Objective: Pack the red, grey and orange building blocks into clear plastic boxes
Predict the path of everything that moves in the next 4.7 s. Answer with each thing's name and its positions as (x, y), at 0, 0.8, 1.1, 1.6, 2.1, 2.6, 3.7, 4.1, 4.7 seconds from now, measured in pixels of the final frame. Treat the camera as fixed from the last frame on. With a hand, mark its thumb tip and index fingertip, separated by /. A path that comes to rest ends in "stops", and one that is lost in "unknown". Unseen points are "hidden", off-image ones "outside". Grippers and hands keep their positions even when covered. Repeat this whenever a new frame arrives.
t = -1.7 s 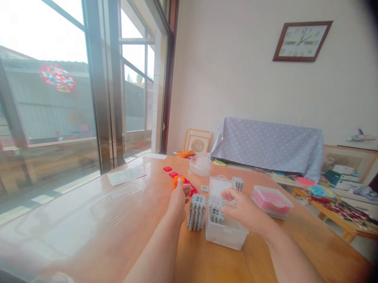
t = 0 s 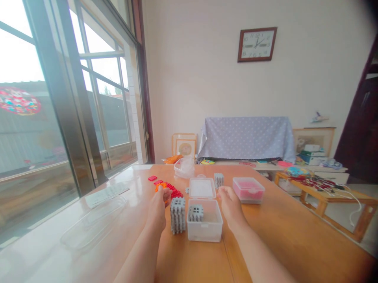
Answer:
grey square building block: (178, 202) (178, 202) (178, 203) (179, 200) (205, 204) (207, 209) (212, 217) stops
grey square building block: hidden hidden hidden (185, 210) (185, 210) (185, 210) (185, 210) (182, 206) (205, 199)
left hand: (162, 187)/(169, 190) (180, 208)/(180, 195) (177, 213)/(182, 198) (176, 206)/(179, 194) (211, 215)/(210, 201) (211, 219)/(211, 206) (188, 198)/(192, 195) (179, 212)/(181, 200) (207, 206)/(206, 197)

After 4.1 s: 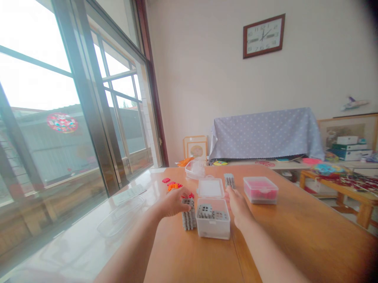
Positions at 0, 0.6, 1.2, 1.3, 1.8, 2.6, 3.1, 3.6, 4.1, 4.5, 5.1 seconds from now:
grey square building block: (188, 202) (210, 197) (220, 208) (221, 209) (222, 214) stops
grey square building block: hidden hidden (187, 203) (187, 203) (187, 203) (190, 203) (197, 197) (214, 206) (212, 206) hidden hidden
left hand: (187, 208)/(190, 198) (213, 203)/(212, 195) (224, 218)/(222, 208) (223, 217)/(222, 207) (219, 211)/(220, 216) (185, 210)/(188, 199) (195, 205)/(195, 194) (219, 216)/(218, 203) (214, 210)/(219, 209) (216, 209)/(221, 213) (217, 204)/(220, 207)

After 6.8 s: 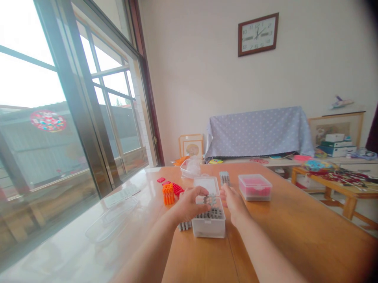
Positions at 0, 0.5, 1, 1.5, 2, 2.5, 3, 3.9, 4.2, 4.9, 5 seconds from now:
grey square building block: (204, 200) (210, 207) (206, 207) (201, 207) stops
grey square building block: hidden (180, 205) (180, 205) (182, 206) (184, 207) (194, 198) (212, 206) (216, 208) stops
grey square building block: hidden hidden hidden hidden hidden hidden (184, 208) (184, 208) (184, 208) (187, 198) (197, 200)
left hand: (208, 209)/(207, 196) (216, 217)/(215, 206) (214, 212)/(216, 217) (200, 196)/(202, 199) (182, 214)/(183, 202) (194, 204)/(193, 195) (217, 214)/(216, 205) (202, 199)/(206, 197) (187, 203)/(190, 198) (189, 206)/(189, 198) (198, 206)/(197, 197)

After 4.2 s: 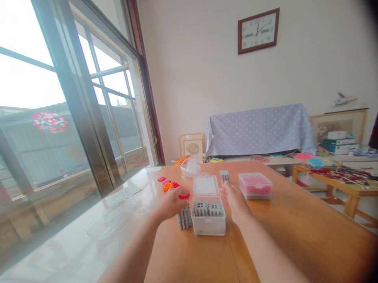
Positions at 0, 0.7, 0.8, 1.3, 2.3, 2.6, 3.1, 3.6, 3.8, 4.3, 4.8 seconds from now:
grey square building block: (185, 208) (187, 197) (196, 198) (210, 204) (201, 206) stops
grey square building block: hidden hidden hidden (182, 208) (182, 208) (182, 208) (181, 206) (190, 198) (191, 198) (202, 200) (203, 205)
left hand: (186, 202)/(189, 196) (189, 205)/(189, 197) (197, 205)/(196, 195) (214, 211)/(216, 203) (181, 203)/(184, 199) (179, 214)/(182, 201) (178, 213)/(181, 202) (188, 204)/(189, 196) (190, 205)/(191, 196) (200, 209)/(201, 195) (199, 216)/(205, 202)
right hand: (225, 182)/(221, 187) (225, 182)/(221, 187) (225, 182)/(221, 187) (227, 180)/(223, 186) (226, 182)/(222, 187) (225, 183)/(221, 187) (225, 182)/(222, 187) (225, 182)/(222, 187) (225, 182)/(222, 187) (215, 187)/(213, 185) (208, 203)/(203, 198)

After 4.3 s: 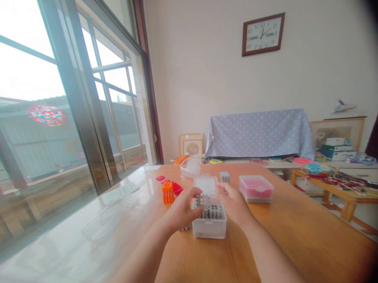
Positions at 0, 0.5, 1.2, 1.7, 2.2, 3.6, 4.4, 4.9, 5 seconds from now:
grey square building block: (203, 201) (204, 207) (214, 207) (214, 207) (214, 207) hidden hidden hidden hidden
grey square building block: hidden hidden (183, 209) (183, 209) (183, 209) (183, 209) (182, 208) (192, 207) (193, 208)
left hand: (201, 210)/(202, 196) (200, 218)/(207, 203) (181, 197)/(183, 194) (177, 197)/(180, 195) (179, 206)/(183, 198) (184, 198)/(185, 195) (185, 205)/(190, 205) (185, 209)/(192, 208) (185, 209)/(192, 208)
right hand: (217, 189)/(214, 186) (209, 204)/(204, 199) (219, 199)/(216, 197) (219, 198)/(214, 194) (215, 204)/(210, 206) (206, 202)/(201, 199) (205, 211)/(202, 212) (203, 209)/(201, 210) (203, 208)/(201, 210)

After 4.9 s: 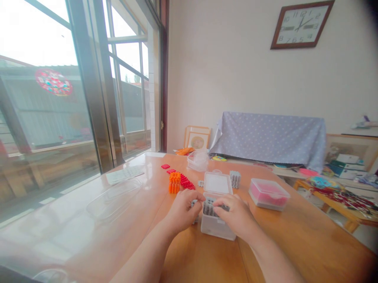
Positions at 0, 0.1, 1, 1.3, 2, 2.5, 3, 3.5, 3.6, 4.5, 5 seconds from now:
grey square building block: hidden hidden (193, 205) (192, 204) (211, 203) (211, 203) (210, 201) (210, 201) (210, 201) (210, 201) hidden
grey square building block: hidden hidden hidden hidden (194, 208) (194, 208) (194, 208) (194, 208) (191, 206) (218, 204) (211, 206)
left hand: (198, 203)/(205, 204) (198, 203)/(205, 203) (191, 212)/(192, 197) (189, 212)/(190, 198) (206, 218)/(213, 194) (189, 201)/(194, 197) (187, 207)/(191, 199) (184, 215)/(190, 202) (185, 214)/(190, 200) (195, 200)/(200, 188) (193, 201)/(198, 196)
right hand: (216, 207)/(213, 207) (216, 206)/(213, 207) (223, 197)/(218, 199) (223, 197)/(219, 196) (222, 197)/(216, 194) (219, 211)/(214, 211) (218, 211)/(211, 212) (218, 207)/(212, 205) (218, 206)/(213, 203) (223, 202)/(221, 202) (221, 211)/(215, 212)

